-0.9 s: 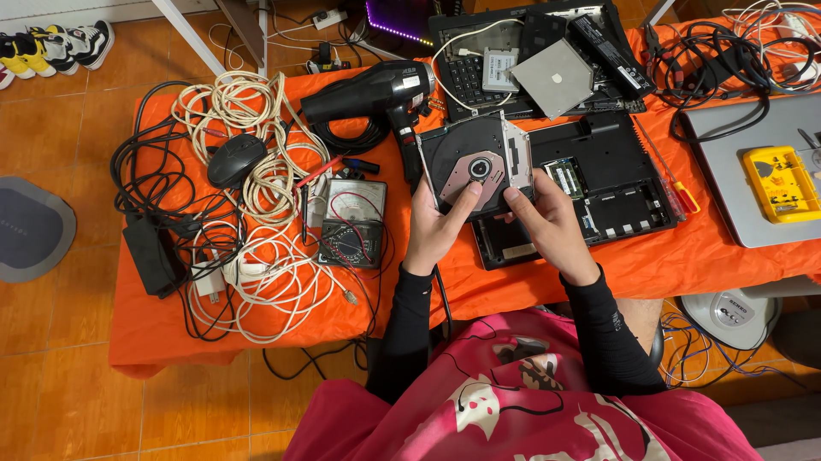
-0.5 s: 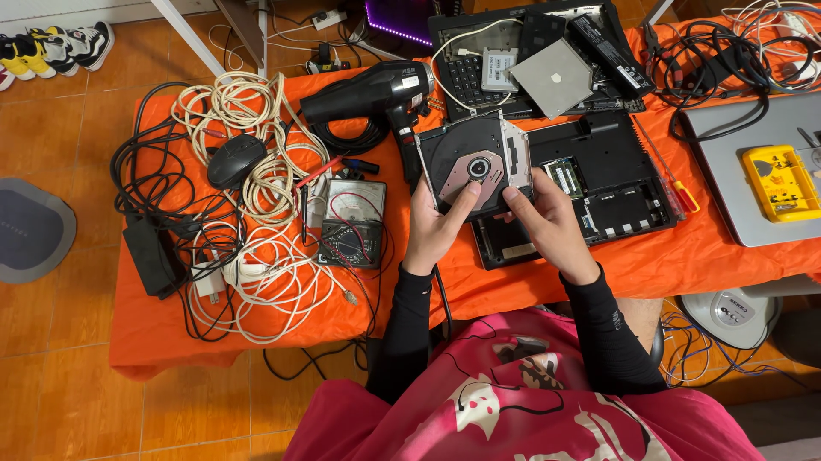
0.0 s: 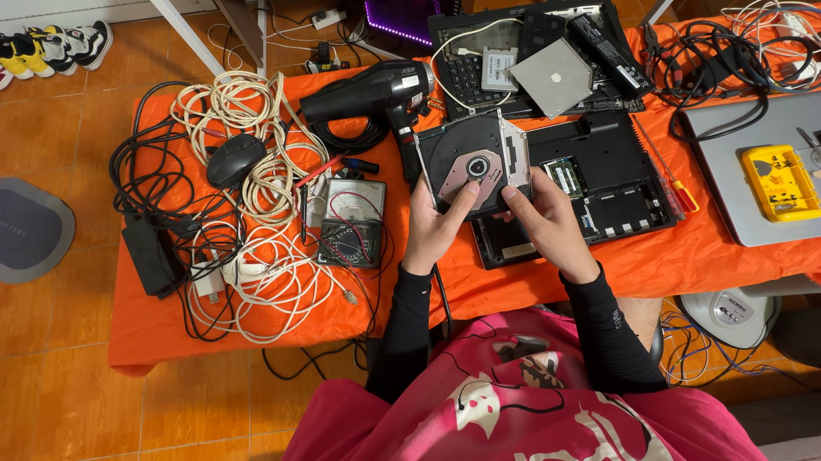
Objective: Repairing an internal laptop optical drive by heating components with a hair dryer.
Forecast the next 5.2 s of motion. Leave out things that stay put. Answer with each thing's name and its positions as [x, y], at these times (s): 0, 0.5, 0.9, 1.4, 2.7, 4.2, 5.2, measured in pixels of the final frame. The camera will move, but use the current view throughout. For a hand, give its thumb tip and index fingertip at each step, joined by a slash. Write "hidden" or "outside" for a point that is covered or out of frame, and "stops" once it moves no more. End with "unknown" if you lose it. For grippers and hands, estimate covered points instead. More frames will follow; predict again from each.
left hand: [472, 187]/[463, 159] [473, 187]/[464, 159] [473, 187]/[463, 159] [474, 188]/[464, 158] [476, 191]/[466, 159] [478, 204]/[469, 167] [477, 185]/[466, 158]
right hand: [507, 191]/[500, 176] [508, 191]/[501, 178] [508, 191]/[501, 176] [508, 192]/[501, 177] [514, 187]/[506, 174] [522, 184]/[515, 168] [509, 193]/[504, 185]

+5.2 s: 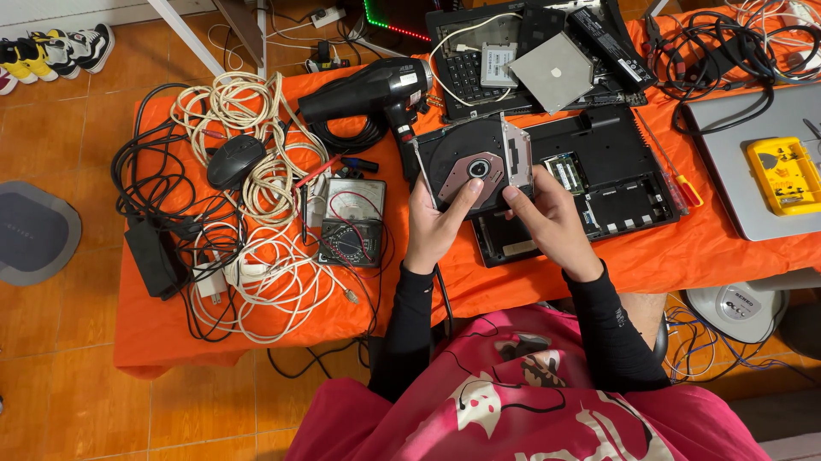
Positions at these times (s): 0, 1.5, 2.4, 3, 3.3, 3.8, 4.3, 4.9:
open black and silver laptop optical drive: [476, 163] [478, 160] [480, 160] [481, 159] [484, 159] [480, 161] [481, 159] [509, 140]
left hand: [475, 183]/[464, 157] [476, 186]/[464, 155] [476, 191]/[464, 157] [478, 197]/[467, 163] [480, 195]/[468, 162] [478, 187]/[466, 156] [481, 187]/[459, 156] [485, 195]/[456, 140]
right hand: [508, 192]/[503, 183] [510, 189]/[504, 177] [511, 188]/[505, 177] [515, 186]/[508, 173] [518, 185]/[511, 169] [513, 187]/[507, 175] [515, 189]/[508, 178] [535, 174]/[528, 161]

